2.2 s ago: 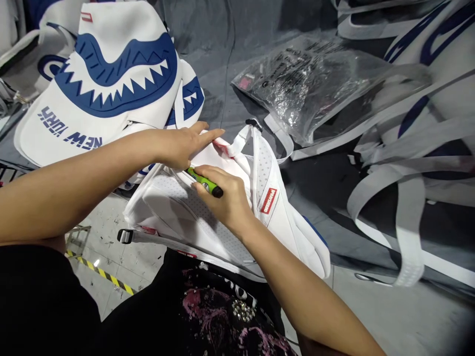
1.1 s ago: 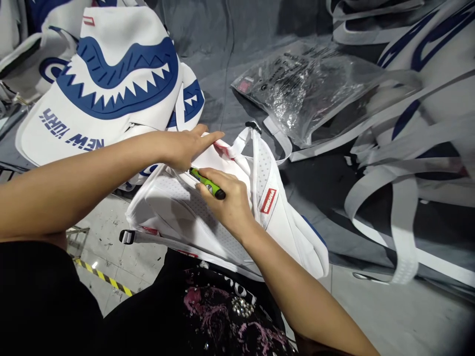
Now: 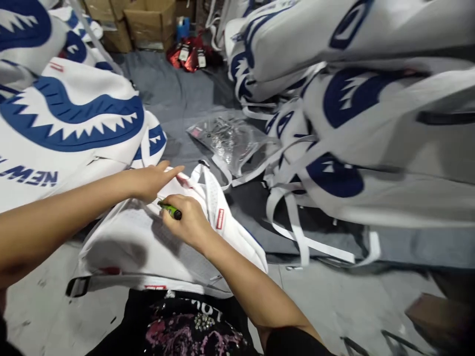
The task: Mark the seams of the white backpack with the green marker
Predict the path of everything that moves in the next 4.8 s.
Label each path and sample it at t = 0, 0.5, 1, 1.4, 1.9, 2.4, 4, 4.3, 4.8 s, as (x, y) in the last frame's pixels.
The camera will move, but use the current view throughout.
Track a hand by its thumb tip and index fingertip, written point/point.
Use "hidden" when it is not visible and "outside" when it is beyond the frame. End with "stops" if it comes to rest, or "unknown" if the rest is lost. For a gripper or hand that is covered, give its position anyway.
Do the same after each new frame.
green marker with black cap: (171, 210) (196, 217) (225, 225) (253, 233) (219, 226) (182, 210) outside (239, 179) (234, 201)
white shark-print backpack: (174, 242) (180, 239) (180, 241) (186, 244) (184, 247) (185, 241) hidden (190, 68) (189, 78)
white shark-print backpack: (67, 129) (67, 129) (67, 129) (67, 129) (67, 129) (67, 129) (67, 129) (67, 129) (47, 144)
small black and pink tag: hidden hidden hidden (222, 197) (186, 212) hidden hidden hidden hidden
left hand: (155, 196)/(184, 168) (153, 193)/(186, 169) (152, 194)/(185, 168) (200, 190)/(195, 200) (166, 223)/(168, 208) (143, 211)/(144, 190) unknown

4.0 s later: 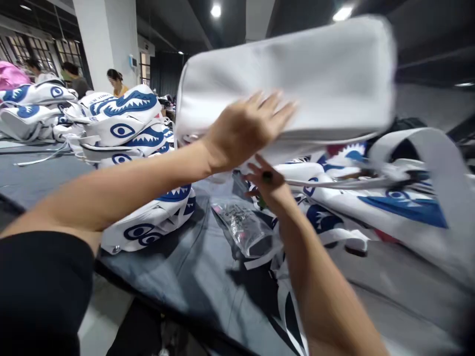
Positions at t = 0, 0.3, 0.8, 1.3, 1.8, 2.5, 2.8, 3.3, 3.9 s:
green marker with black cap: (265, 184) (248, 256) (242, 276) (249, 310) (248, 309) (247, 309) (245, 320) (237, 322) (278, 351)
white shark-print backpack: (282, 99) (224, 171) (221, 175) stops
white shark-print backpack: (152, 206) (152, 206) (156, 192) (139, 179) (186, 343) (202, 294) (211, 290) (222, 284) (223, 275)
left hand: (263, 126)/(278, 118) (231, 184)/(232, 178) (166, 220)/(160, 200) (157, 145)/(147, 154) (148, 271)/(152, 259) (226, 307)/(231, 296) (246, 289)/(235, 274) (236, 265)/(225, 253) (226, 286)/(224, 272)
right hand: (246, 179)/(239, 173) (237, 250)/(233, 244) (229, 269)/(224, 264) (236, 303)/(234, 288) (251, 308)/(246, 281) (244, 305)/(260, 295) (239, 318)/(254, 307) (237, 319)/(245, 308) (273, 317)/(263, 306)

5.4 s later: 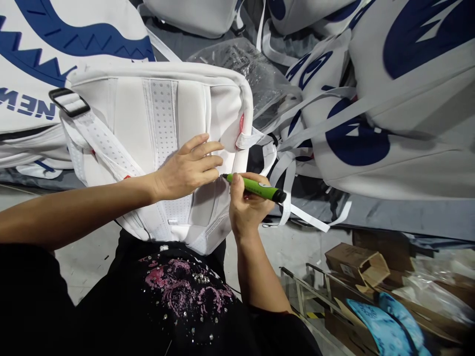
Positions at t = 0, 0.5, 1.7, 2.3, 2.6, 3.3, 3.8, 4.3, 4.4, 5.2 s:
green marker with black cap: (255, 187) (256, 178) (253, 184) (248, 181) (248, 177) (274, 256) (221, 237) (212, 213) (214, 212) (210, 189)
white shark-print backpack: (156, 153) (158, 148) (156, 146) (158, 158) (158, 168) (199, 250) (203, 246) (203, 214) (204, 213) (195, 208)
left hand: (212, 170)/(209, 178) (211, 170)/(210, 177) (212, 170)/(209, 177) (210, 170)/(208, 176) (210, 172)/(210, 177) (208, 230)/(196, 198) (187, 183)/(213, 124) (185, 177)/(219, 132) (190, 173)/(220, 130) (193, 167)/(206, 125)
right hand: (236, 175)/(236, 179) (235, 168)/(237, 178) (236, 173)/(236, 178) (233, 173)/(233, 177) (232, 171)/(230, 177) (254, 271)/(248, 232) (208, 227)/(198, 225) (203, 209)/(197, 202) (203, 206)/(196, 200) (200, 191)/(196, 183)

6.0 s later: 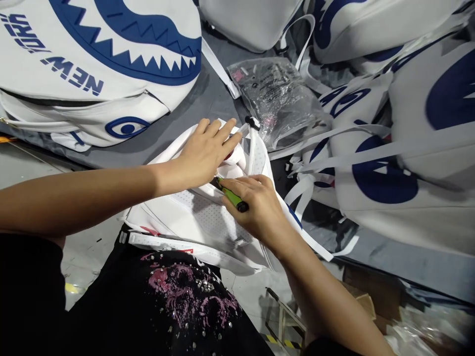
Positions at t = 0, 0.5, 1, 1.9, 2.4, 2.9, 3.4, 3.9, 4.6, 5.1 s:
green marker with black cap: (232, 197) (228, 200) (228, 203) (230, 197) (216, 186) (216, 188) (210, 185) (205, 183) (211, 185) (321, 144)
white shark-print backpack: (208, 206) (206, 205) (207, 204) (215, 205) (228, 209) (233, 211) (231, 209) (226, 211) (228, 212) (218, 211)
left hand: (227, 172)/(245, 132) (225, 170)/(243, 134) (231, 172)/(245, 133) (213, 175)/(240, 130) (192, 170)/(232, 119) (185, 162)/(232, 122) (183, 162)/(229, 124) (182, 162)/(226, 126) (184, 159)/(226, 127) (185, 154)/(221, 127)
right hand: (223, 196)/(216, 189) (228, 198)/(214, 192) (226, 195)/(215, 194) (225, 194)/(216, 184) (211, 188)/(202, 173) (211, 188)/(203, 176) (205, 185)/(195, 173) (202, 183)/(191, 172) (201, 182)/(192, 170) (313, 142)/(302, 134)

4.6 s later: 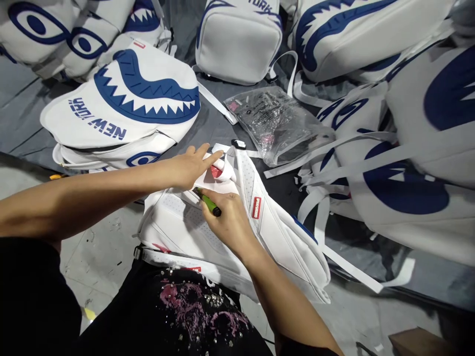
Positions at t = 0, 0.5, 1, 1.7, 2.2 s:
green marker with black cap: (209, 204) (309, 158) hidden hidden (256, 196)
white shark-print backpack: (230, 229) (220, 229) (220, 220) (207, 254) (209, 248)
small black and pink tag: hidden hidden hidden (244, 189) (223, 183)
left hand: (185, 183)/(219, 153) (186, 178)/(215, 153) (184, 177)/(217, 152) (233, 179)/(232, 170) (189, 201)/(185, 174)
right hand: (199, 202)/(191, 191) (300, 158)/(290, 151) unknown

